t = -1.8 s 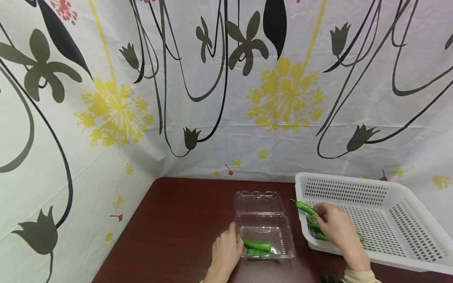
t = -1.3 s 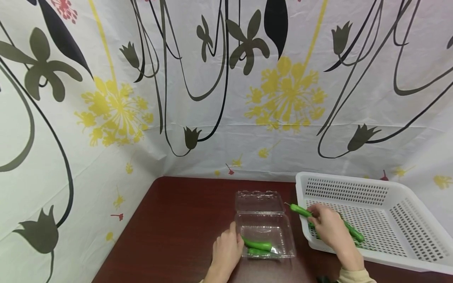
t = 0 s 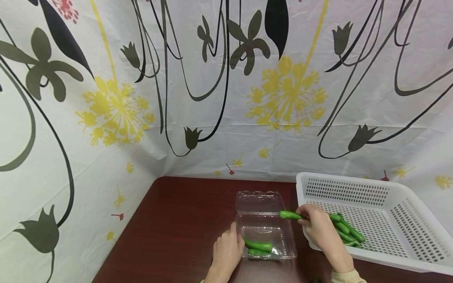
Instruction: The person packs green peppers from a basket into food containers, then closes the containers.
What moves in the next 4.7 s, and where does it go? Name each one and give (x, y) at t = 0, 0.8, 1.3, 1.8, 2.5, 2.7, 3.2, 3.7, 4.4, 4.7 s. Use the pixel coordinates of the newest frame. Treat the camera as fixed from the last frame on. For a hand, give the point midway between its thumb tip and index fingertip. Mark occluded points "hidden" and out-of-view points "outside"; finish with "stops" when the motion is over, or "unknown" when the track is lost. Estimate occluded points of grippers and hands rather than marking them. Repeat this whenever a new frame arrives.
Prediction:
green pepper with thick stem end: (293, 216) (285, 217) (280, 222) (273, 229) (269, 232) (269, 233) (267, 236) (265, 238) stops
right hand: (302, 218) (293, 219) (288, 223) (282, 230) (279, 235) (278, 236) (277, 237) (276, 240) stops

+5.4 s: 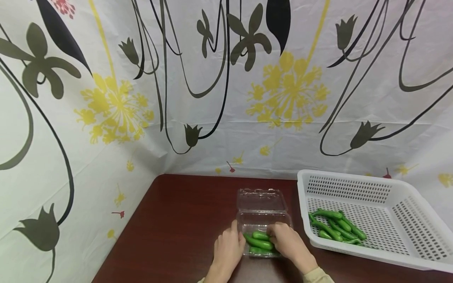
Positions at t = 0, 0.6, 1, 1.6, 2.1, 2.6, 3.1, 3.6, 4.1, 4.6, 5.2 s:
right hand: (274, 240) (275, 233) (279, 228) (285, 221) (290, 216) (295, 213) (302, 212) (306, 212) (309, 213) (314, 215) (317, 218)

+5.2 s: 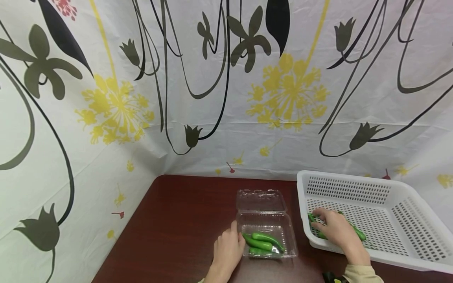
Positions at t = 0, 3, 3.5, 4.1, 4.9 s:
curved green pepper with thin tip: hidden (322, 215) (320, 214) (319, 209) (315, 208)
right hand: (316, 219) (326, 224) (326, 218) (327, 213) (321, 211)

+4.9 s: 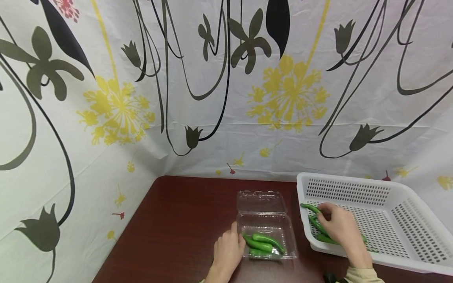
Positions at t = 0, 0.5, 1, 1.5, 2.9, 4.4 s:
curved green pepper with thin tip: (315, 209) (309, 210) (305, 209) (302, 210) (289, 214) (275, 223)
right hand: (321, 212) (314, 213) (310, 213) (306, 213) (293, 215) (278, 223)

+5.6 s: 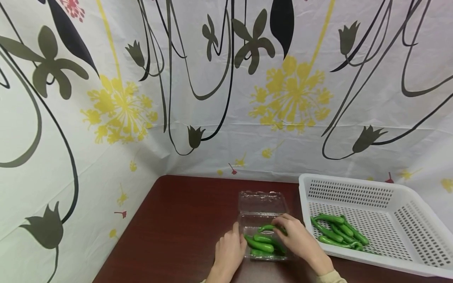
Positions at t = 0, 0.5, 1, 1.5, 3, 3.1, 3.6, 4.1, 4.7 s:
green pepper with thick stem end: (268, 240) (268, 240) (268, 240) (268, 240) (259, 232) (259, 232) (260, 230) (260, 231) (268, 233)
curved green pepper with thin tip: (271, 227) (267, 230) (264, 234) (262, 236) (263, 240) stops
right hand: (276, 228) (274, 231) (270, 234) (269, 237) (266, 239) (266, 239) (268, 239) (267, 237) (274, 229)

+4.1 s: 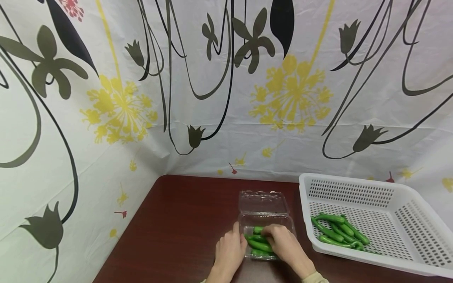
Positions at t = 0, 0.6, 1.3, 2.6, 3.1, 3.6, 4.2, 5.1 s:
green pepper with thick stem end: (260, 230) (269, 233) stops
right hand: (267, 237) (274, 229) (280, 223) (292, 215) (296, 216) (301, 215) (305, 213) (313, 214)

